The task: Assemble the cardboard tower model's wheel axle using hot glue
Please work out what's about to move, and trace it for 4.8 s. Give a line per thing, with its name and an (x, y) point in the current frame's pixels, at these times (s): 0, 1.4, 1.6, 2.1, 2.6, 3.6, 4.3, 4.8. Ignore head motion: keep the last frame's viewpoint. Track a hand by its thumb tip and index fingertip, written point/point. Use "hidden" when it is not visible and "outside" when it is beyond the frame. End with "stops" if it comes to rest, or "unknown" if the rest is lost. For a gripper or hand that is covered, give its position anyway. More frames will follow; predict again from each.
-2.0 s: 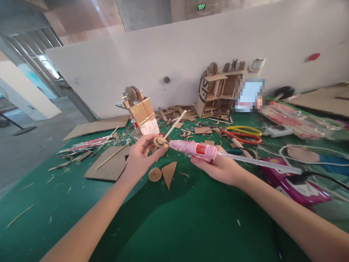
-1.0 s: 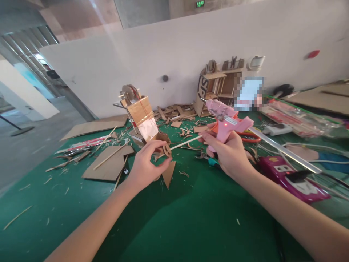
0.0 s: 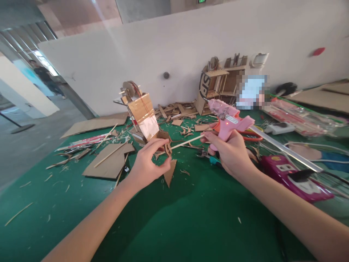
pink hot glue gun: (230, 120) (197, 149) stops
cardboard wheel on wooden axle stick: (167, 149) (163, 141) (163, 141) (163, 141) (163, 140) (163, 141) stops
left hand: (168, 158)/(170, 142) (168, 149)/(161, 137) (168, 148)/(161, 137) (167, 147)/(161, 137) (164, 146)/(159, 136) (157, 141)/(163, 138) (157, 137)/(166, 140) (156, 138)/(168, 141)
right hand: (205, 131)/(207, 130) (194, 157)/(203, 162) (193, 158)/(205, 163) (193, 158)/(203, 163) (194, 158)/(205, 163) (194, 159)/(208, 164) (194, 159)/(205, 164) (194, 159)/(205, 164)

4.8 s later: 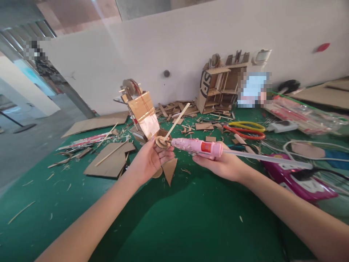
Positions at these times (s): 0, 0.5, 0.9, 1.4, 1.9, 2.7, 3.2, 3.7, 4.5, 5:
cardboard wheel on wooden axle stick: (163, 142) (163, 144) (162, 144) (161, 146) (161, 145) (162, 142) (161, 143) (159, 148) (159, 149) (161, 142)
left hand: (156, 137)/(168, 140) (158, 140)/(167, 145) (157, 140)/(166, 145) (158, 141)/(165, 147) (157, 141)/(168, 142) (158, 141)/(162, 133) (157, 139)/(166, 138) (157, 139)/(170, 140) (156, 138)/(169, 142) (156, 137)/(164, 136)
right hand: (194, 158)/(206, 163) (194, 159)/(206, 164) (194, 160)/(206, 165) (194, 160)/(205, 166) (193, 161)/(205, 167) (194, 160)/(207, 164) (194, 159)/(204, 165) (193, 163)/(198, 169) (194, 163)/(196, 168) (194, 160)/(206, 166)

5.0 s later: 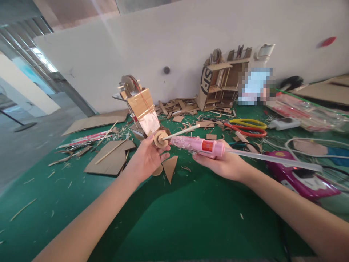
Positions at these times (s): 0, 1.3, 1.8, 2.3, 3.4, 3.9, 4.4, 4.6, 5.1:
pink hot glue gun: (200, 146) (201, 144) (201, 145) (201, 146) (203, 144) (203, 141) (221, 131) (228, 120) (216, 128)
cardboard wheel on wooden axle stick: (161, 139) (163, 138) (161, 139) (161, 144) (163, 138) (159, 136) (156, 134) (157, 134) (160, 135)
left hand: (156, 134)/(164, 133) (158, 139)/(158, 131) (156, 135)/(165, 132) (156, 137)/(167, 142) (159, 137)/(163, 134) (153, 133)/(158, 133) (161, 143)/(153, 128) (160, 143)/(152, 127) (161, 143)/(160, 130)
right hand: (194, 157)/(207, 163) (194, 155)/(207, 162) (194, 157)/(207, 162) (194, 157)/(205, 164) (195, 156)/(194, 156) (196, 154)/(192, 152) (204, 139)/(208, 144) (209, 130)/(210, 130) (202, 137)/(204, 141)

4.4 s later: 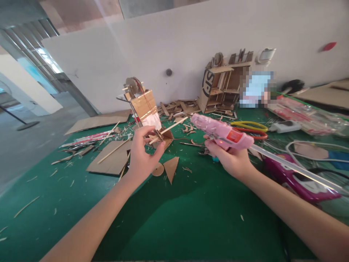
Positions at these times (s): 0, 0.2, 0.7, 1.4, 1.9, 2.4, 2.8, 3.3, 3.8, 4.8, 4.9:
pink hot glue gun: (222, 132) (229, 122) (217, 130) (203, 149) (202, 150) stops
cardboard wheel on wooden axle stick: (158, 135) (159, 135) (162, 136) (164, 136) (165, 137) stops
left hand: (164, 144)/(156, 128) (162, 144)/(155, 128) (163, 144)/(163, 131) (162, 144)/(160, 134) (163, 144)/(165, 135) (164, 145)/(165, 132) (166, 146)/(165, 128) (167, 147)/(165, 131) (166, 147)/(165, 132) (166, 146)/(167, 133) (167, 147)/(168, 133)
right hand: (206, 141)/(209, 145) (210, 132)/(211, 132) (204, 139)/(206, 142) (196, 157)/(208, 161) stops

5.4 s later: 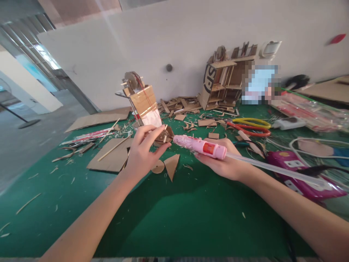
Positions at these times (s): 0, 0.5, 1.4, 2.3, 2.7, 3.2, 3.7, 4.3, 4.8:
pink hot glue gun: (201, 147) (201, 146) (201, 146) (200, 146) (200, 146) (198, 147) (200, 146) (221, 126) (213, 120)
cardboard wheel on wooden axle stick: (164, 135) (164, 136) (164, 136) (164, 136) (164, 136) (164, 136) (164, 135) (151, 128) (142, 125)
left hand: (168, 144)/(167, 128) (167, 144)/(167, 129) (169, 145)/(164, 130) (168, 145)/(165, 130) (169, 146)/(164, 132) (169, 145)/(164, 131) (169, 144)/(164, 131) (158, 137)/(144, 121) (142, 123)/(142, 126)
right hand: (196, 154)/(210, 159) (196, 154)/(208, 158) (195, 154)/(207, 158) (195, 153)/(207, 158) (195, 154)/(206, 158) (194, 155)/(205, 159) (194, 154)/(206, 158) (206, 136)/(209, 140) (206, 130)/(208, 134)

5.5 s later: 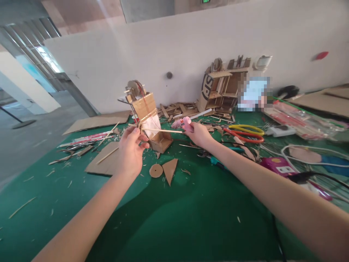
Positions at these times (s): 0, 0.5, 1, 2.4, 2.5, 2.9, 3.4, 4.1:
cardboard wheel on wooden axle stick: (140, 129) (136, 125) (114, 167) (127, 171) (127, 171) (126, 171) (129, 174) (129, 172)
left hand: (140, 129)/(139, 130) (138, 127)/(135, 126) (121, 175)/(111, 160) (130, 177)/(123, 166) (130, 178)/(122, 166) (129, 177)/(121, 166) (132, 181)/(127, 169) (131, 179)/(125, 167)
right hand: (186, 132)/(187, 130) (190, 131)/(193, 131) (174, 143)/(171, 137) (161, 144)/(156, 143) stops

